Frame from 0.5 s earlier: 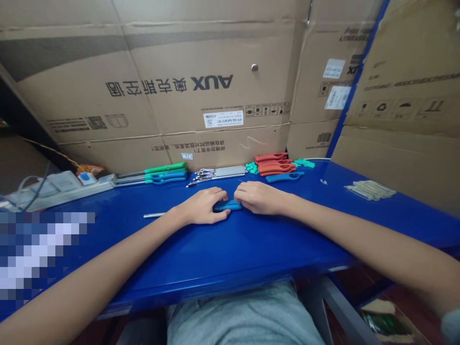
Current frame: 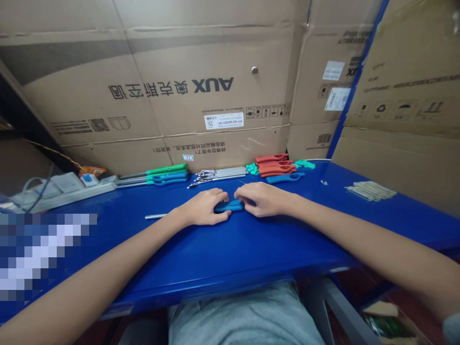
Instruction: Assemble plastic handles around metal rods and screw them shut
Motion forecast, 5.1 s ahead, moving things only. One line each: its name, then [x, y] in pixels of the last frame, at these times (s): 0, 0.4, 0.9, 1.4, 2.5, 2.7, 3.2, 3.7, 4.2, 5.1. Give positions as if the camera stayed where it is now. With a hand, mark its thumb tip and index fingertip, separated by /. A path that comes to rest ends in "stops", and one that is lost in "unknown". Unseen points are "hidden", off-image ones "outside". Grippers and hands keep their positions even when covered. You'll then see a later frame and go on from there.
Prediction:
left hand: [229, 213]/[227, 206] [229, 212]/[227, 206] [229, 213]/[226, 206] [229, 213]/[227, 207] [229, 213]/[227, 206] [229, 213]/[227, 206] [230, 213]/[228, 206] [230, 213]/[228, 206] [230, 212]/[241, 203] [230, 212]/[242, 204]
right hand: [246, 202]/[236, 202] [249, 204]/[245, 207] [248, 205]/[246, 208] [247, 206]/[246, 208] [242, 202]/[241, 204] [242, 204]/[241, 204] [239, 201]/[241, 204] [235, 193]/[241, 197] [254, 192]/[245, 194] [244, 171]/[249, 177]

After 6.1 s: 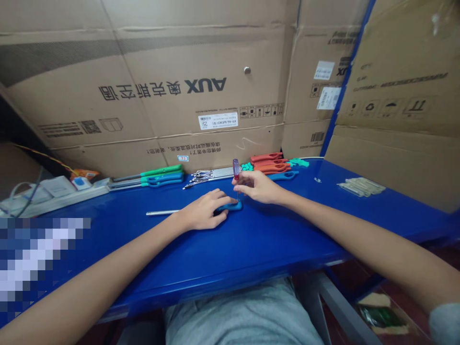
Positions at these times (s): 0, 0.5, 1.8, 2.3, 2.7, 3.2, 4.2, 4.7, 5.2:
right hand: [234, 189]/[233, 187] [233, 189]/[236, 189] [231, 190]/[239, 190] [235, 194]/[235, 194] [235, 194]/[236, 195] [231, 192]/[241, 195] [235, 193]/[236, 195] [236, 196]/[232, 163] [234, 192]/[236, 184]

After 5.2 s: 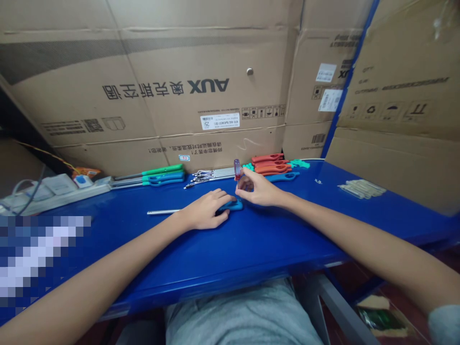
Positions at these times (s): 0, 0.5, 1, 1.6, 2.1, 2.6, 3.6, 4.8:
small purple and red screwdriver: [238, 173] [226, 176] [201, 190] [208, 191] [242, 171] [240, 172] stops
right hand: [235, 193]/[238, 185] [233, 185]/[237, 187] [234, 191]/[229, 191] [225, 193]/[221, 194] [237, 183]/[238, 183] [238, 187]/[238, 186] [236, 189]/[235, 185] [239, 178]/[231, 160]

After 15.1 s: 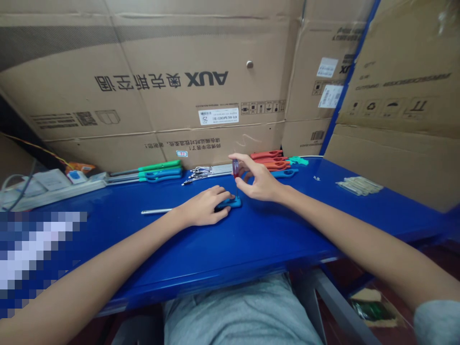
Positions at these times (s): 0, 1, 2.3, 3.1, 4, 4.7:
blue plastic handle with metal rod: [226, 203] [226, 204] [226, 204] [227, 204] [216, 198] [211, 196]
small purple and red screwdriver: [236, 172] [237, 172] [239, 172] [238, 172] [250, 161] [250, 165]
left hand: [229, 208]/[234, 200] [229, 208]/[234, 200] [229, 208]/[235, 201] [228, 208]/[235, 201] [202, 203]/[204, 198] [203, 206]/[201, 196]
right hand: [237, 180]/[228, 158] [235, 181]/[230, 153] [234, 179]/[230, 163] [234, 179]/[230, 164] [244, 166]/[244, 150] [243, 171]/[241, 155]

